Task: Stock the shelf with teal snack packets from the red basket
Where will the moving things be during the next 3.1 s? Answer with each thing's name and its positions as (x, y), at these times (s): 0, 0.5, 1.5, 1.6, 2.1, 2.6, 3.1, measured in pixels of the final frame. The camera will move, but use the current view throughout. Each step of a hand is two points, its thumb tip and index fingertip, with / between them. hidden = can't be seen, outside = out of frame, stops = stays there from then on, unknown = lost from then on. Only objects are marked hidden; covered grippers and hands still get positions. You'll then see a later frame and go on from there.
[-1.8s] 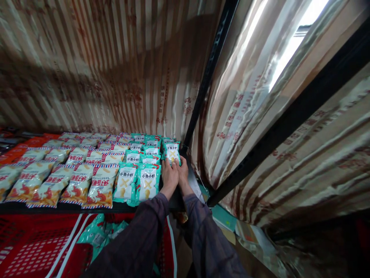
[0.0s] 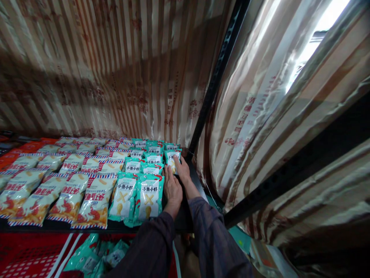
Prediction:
right hand: (175, 156)/(176, 155) (175, 156)/(174, 156) (175, 156)/(176, 158) (175, 156)/(176, 157) (174, 156)/(175, 158) (174, 157)/(175, 158) (180, 161)/(183, 159)

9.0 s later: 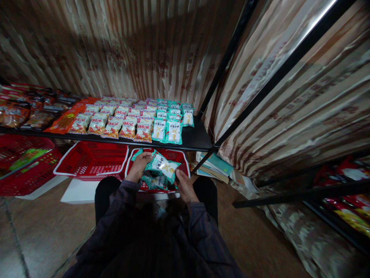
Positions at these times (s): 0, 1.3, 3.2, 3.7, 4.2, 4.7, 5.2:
teal snack packet: (164, 165) (164, 166) (159, 165) (160, 167) (160, 167) (159, 171) (161, 170)
right hand: (177, 170)/(174, 171) (176, 169)/(179, 169) (170, 173)/(176, 171) (168, 175)/(171, 176) (170, 175)/(172, 176) (172, 172)/(171, 175) (176, 171)/(174, 175)

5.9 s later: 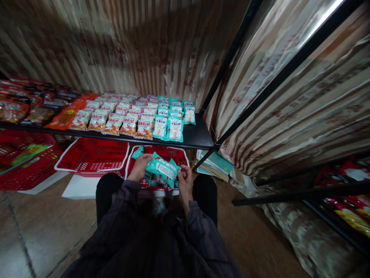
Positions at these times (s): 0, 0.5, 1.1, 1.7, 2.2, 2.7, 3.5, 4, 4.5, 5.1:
teal snack packet: (163, 169) (164, 166) (165, 164) (165, 168) (170, 165) (169, 165) (169, 162) (168, 164) (165, 168) (169, 167)
left hand: (155, 156)/(153, 156) (153, 154)/(153, 155) (159, 156)/(157, 159) (164, 160)/(161, 159) (170, 167)/(166, 163) (170, 167)/(166, 163) (167, 170)/(165, 162) (167, 172)/(171, 167) (158, 153)/(158, 157) (163, 162)/(162, 164)
right hand: (179, 170)/(181, 168) (179, 171)/(179, 171) (177, 172)/(177, 171) (168, 170)/(173, 162) (170, 168)/(175, 161) (171, 168)/(177, 161) (175, 168)/(173, 163) unknown

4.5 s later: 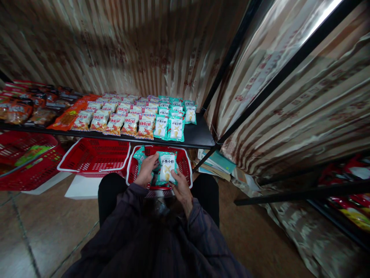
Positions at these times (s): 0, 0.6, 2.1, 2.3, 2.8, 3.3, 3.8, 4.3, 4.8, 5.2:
teal snack packet: (166, 168) (171, 167) (171, 166) (170, 165) (173, 167) (177, 163) (190, 149) (201, 132) (200, 122) (195, 119)
left hand: (159, 153)/(159, 156) (164, 162)/(163, 164) (170, 164)/(168, 164) (170, 164)/(168, 165) (173, 166)/(169, 164) (179, 162)/(176, 162) (193, 147)/(190, 148) (201, 130)/(197, 131) (197, 129)/(193, 124) (196, 127)/(191, 123)
right hand: (171, 170)/(171, 168) (176, 167)/(173, 165) (176, 169)/(173, 164) (177, 168)/(174, 162) (179, 165)/(175, 166) (184, 162)/(179, 161) (198, 152)/(195, 149) (206, 134)/(205, 132) (203, 124)/(203, 123) (199, 121)/(199, 120)

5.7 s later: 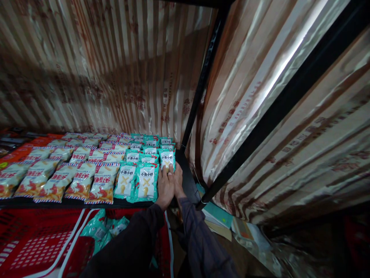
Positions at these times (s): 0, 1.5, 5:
teal snack packet: (167, 161) (166, 164) (160, 175)
left hand: (169, 174)/(165, 167) (171, 180)/(168, 171) (120, 253)/(120, 252)
right hand: (171, 165)/(173, 162) (172, 170)/(176, 164) (133, 243)/(136, 241)

